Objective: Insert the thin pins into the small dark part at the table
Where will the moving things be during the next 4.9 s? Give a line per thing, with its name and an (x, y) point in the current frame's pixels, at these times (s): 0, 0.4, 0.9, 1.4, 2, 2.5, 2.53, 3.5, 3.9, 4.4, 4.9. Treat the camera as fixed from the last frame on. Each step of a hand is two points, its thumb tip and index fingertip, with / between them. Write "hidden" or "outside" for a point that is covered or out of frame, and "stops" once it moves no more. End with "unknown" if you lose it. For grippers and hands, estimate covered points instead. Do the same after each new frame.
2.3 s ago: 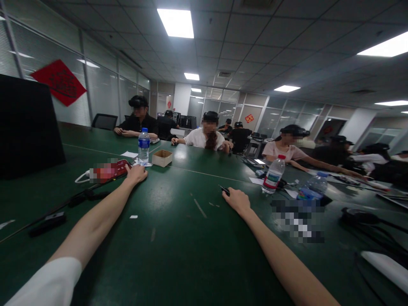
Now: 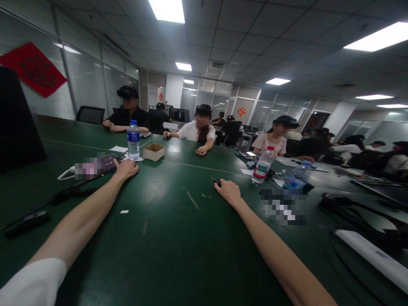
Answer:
small dark part: (119, 160) (119, 160) (149, 171) (185, 184) (187, 188) (190, 187) (190, 188) (189, 187) (188, 184) (186, 189) (187, 189)
dark piece with thin metal pins: (217, 182) (218, 182) (219, 182) (198, 188) (198, 191) (201, 190) (202, 190) (198, 191) (201, 186) (198, 181) (199, 181)
left hand: (138, 165)/(134, 168) (138, 165)/(135, 167) (145, 166)/(143, 168) (190, 190)/(191, 180) (192, 192)/(192, 188) (192, 192)/(191, 187) (192, 192)/(191, 188) (189, 192)/(193, 186) (187, 187)/(188, 184) (182, 184)/(185, 184) (187, 191)/(188, 187)
right hand: (215, 183)/(221, 185) (215, 183)/(221, 185) (216, 183)/(222, 186) (199, 191)/(199, 187) (196, 193)/(198, 190) (199, 191)/(197, 187) (199, 191)/(197, 187) (196, 192)/(195, 188) (198, 186)/(201, 185) (204, 188)/(198, 180) (204, 190)/(197, 180)

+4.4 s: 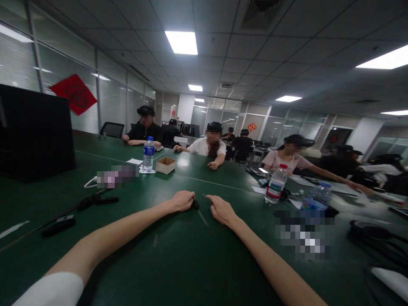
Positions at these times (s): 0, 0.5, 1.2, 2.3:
left hand: (191, 199)/(194, 199) (196, 206)/(197, 203) (197, 196)/(193, 198) (198, 202)/(196, 197)

